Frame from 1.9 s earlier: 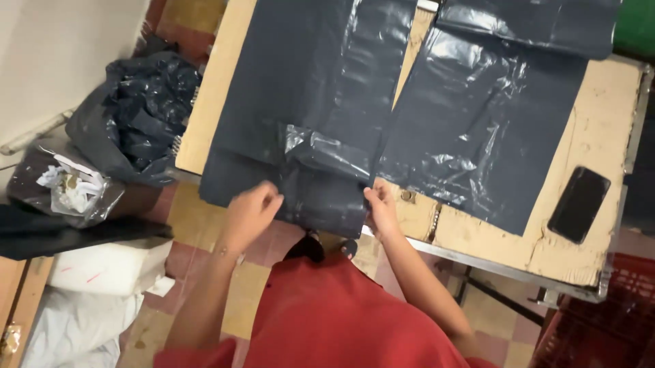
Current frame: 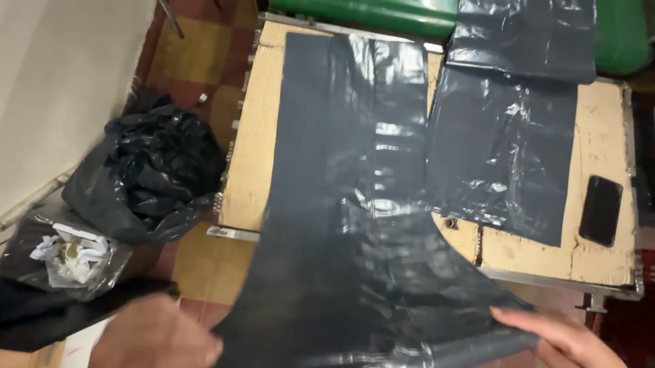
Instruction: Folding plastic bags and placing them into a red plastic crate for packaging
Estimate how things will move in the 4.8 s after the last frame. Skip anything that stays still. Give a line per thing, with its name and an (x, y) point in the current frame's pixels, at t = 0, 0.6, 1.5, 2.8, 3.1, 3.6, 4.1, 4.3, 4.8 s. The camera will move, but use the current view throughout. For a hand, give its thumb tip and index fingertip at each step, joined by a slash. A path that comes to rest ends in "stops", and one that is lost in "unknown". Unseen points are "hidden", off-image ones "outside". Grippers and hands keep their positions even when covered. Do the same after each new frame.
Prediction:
black plastic bag: (348, 210) (349, 132) (350, 131) (360, 201) (379, 196) (347, 176) stops
black plastic bag: (509, 123) (509, 123) (509, 123) (509, 123) (509, 123) (471, 164) (466, 152) (473, 147) (489, 139)
left hand: (204, 349)/(181, 357) (279, 114)/(273, 116) (345, 125)/(341, 118) (342, 189)/(340, 201) (342, 176)/(333, 172) (339, 159)/(329, 145) (469, 239)/(484, 200) (443, 210)/(460, 191) (443, 176)/(456, 171)

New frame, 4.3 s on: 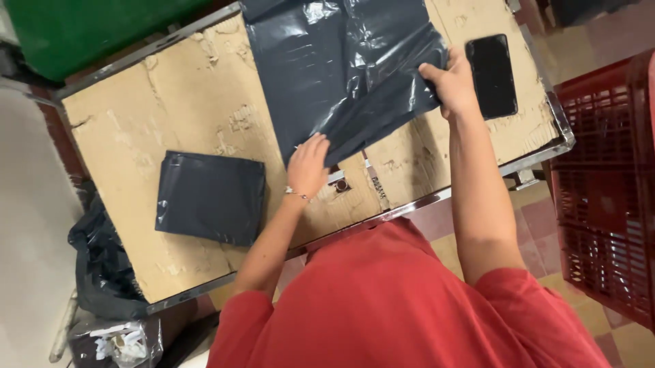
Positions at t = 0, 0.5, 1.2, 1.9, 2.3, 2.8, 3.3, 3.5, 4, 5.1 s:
black plastic bag: (343, 72) (354, 49) (385, 165) (340, 94) (348, 92) (348, 86) (343, 88) (351, 85) (372, 131) (414, 124)
left hand: (326, 169)/(328, 143) (298, 142)/(303, 132) (228, 349)/(231, 346) (259, 61)/(245, 62) (281, 56)/(257, 37) (381, 100)/(369, 68) (361, 74)/(357, 57) (298, 59)/(327, 51) (280, 109)/(278, 108) (359, 93)/(370, 127)
right hand: (422, 67)/(429, 54) (368, 168)/(365, 166) (498, 180)/(503, 182) outside outside outside outside outside (433, 116)/(446, 114) (438, 170)/(430, 176)

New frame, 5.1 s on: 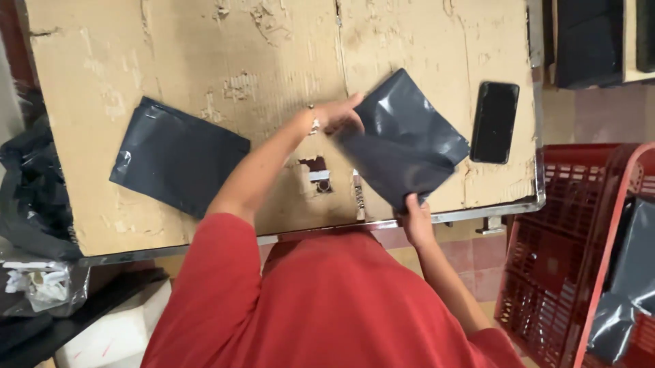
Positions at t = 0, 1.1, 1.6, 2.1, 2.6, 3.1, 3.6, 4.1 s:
black plastic bag: (178, 156) (182, 162) (191, 166) (388, 289) outside hidden hidden hidden
black plastic bag: (401, 138) (180, 161) (190, 166) (403, 261) outside (635, 253) outside (626, 245)
left hand: (360, 95)/(361, 131) (136, 144)/(117, 152) (168, 140)/(153, 131) (418, 269)/(418, 208) (652, 257)/(652, 245) (648, 216)/(639, 195) (639, 223)/(649, 200) (577, 254)/(577, 223)
right hand: (412, 191)/(403, 194) (224, 175)/(230, 170) (224, 179)/(245, 145) (419, 263)/(428, 259) outside outside/(622, 288) outside (654, 217)/outside

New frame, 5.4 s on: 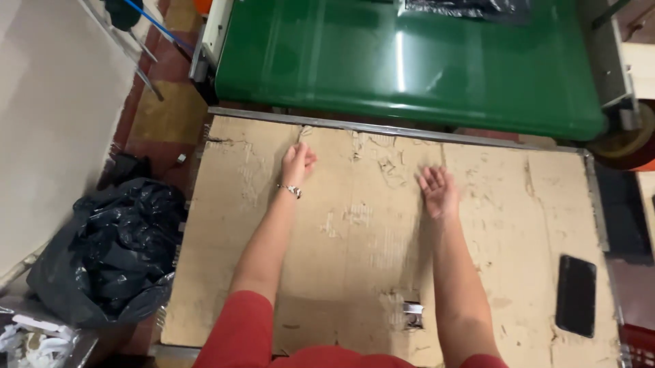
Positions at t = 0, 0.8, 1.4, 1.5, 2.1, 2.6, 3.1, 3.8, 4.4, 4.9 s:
black plastic bag: hidden (308, 109) (300, 251) (297, 260) (296, 262) outside (292, 241) (302, 203) stops
black plastic bag: (464, 8) (478, 130) (481, 204) stops
left hand: (305, 142)/(307, 147) (280, 183)/(287, 188) (228, 349)/(229, 338) (186, 344)/(195, 336) (212, 324)/(202, 325) outside (197, 186)/(183, 185) (231, 196)/(216, 196) (316, 240)/(304, 214) (328, 232)/(319, 206)
right hand: (446, 169)/(440, 166) (479, 220)/(474, 218) (365, 296)/(383, 276) (365, 305)/(376, 288) (370, 308)/(375, 313) outside (389, 207)/(405, 204) (367, 187)/(382, 177) (376, 181)/(383, 179) (350, 148)/(370, 125)

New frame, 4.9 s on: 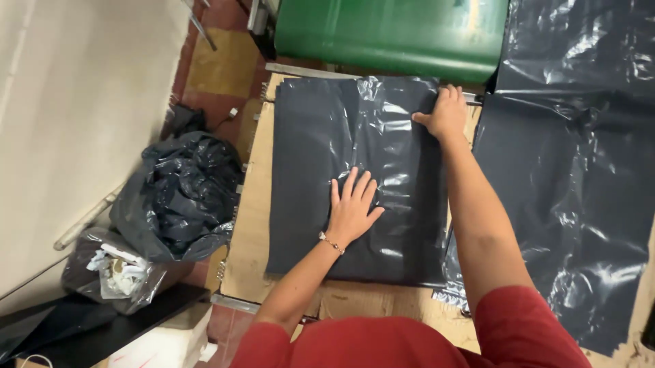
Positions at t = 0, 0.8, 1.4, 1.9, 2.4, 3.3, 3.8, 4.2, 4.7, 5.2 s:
black plastic bag: (358, 180) (351, 225) (353, 238) (368, 288) (394, 263) (356, 246) stops
black plastic bag: (568, 174) (568, 174) (568, 174) (568, 174) (568, 174) (488, 195) (497, 172) (513, 260) (525, 228) (473, 174)
left hand: (383, 210)/(376, 182) (264, 153)/(264, 152) (295, 277)/(291, 259) (352, 295)/(351, 290) (362, 233)/(346, 217) (523, 333)/(538, 282) (467, 258)/(479, 247) outside (617, 281)/(634, 269) (444, 163)/(432, 156)
right hand: (415, 117)/(442, 90) (424, 248)/(430, 250) (446, 279)/(445, 267) (345, 350)/(340, 314) (406, 299)/(398, 298) (592, 281)/(609, 278) outside outside outside (616, 166)/(644, 157)

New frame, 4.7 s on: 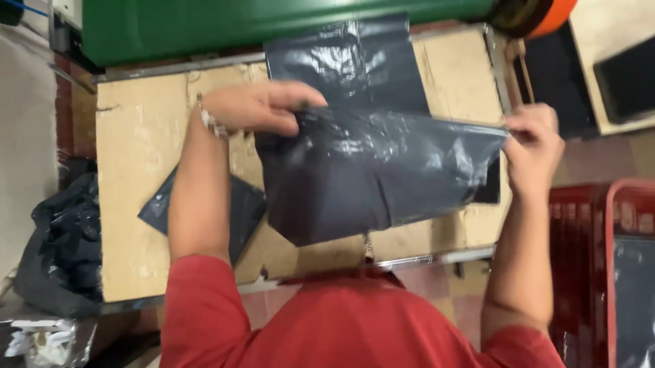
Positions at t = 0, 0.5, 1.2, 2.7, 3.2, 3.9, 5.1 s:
black plastic bag: (374, 148) (352, 113) (347, 133) (344, 131) (360, 174) (361, 171) (421, 190)
left hand: (291, 123)/(320, 116) (288, 116)/(279, 115) (295, 208)/(289, 204) (352, 147)/(349, 134) (263, 137)/(291, 138) (331, 244)/(327, 224) (370, 196)/(361, 186)
right hand: (495, 127)/(500, 125) (403, 71)/(421, 58) (438, 192)/(449, 185) (380, 67)/(391, 52) (417, 150)/(421, 151) (365, 231)/(354, 203) (409, 205)/(415, 198)

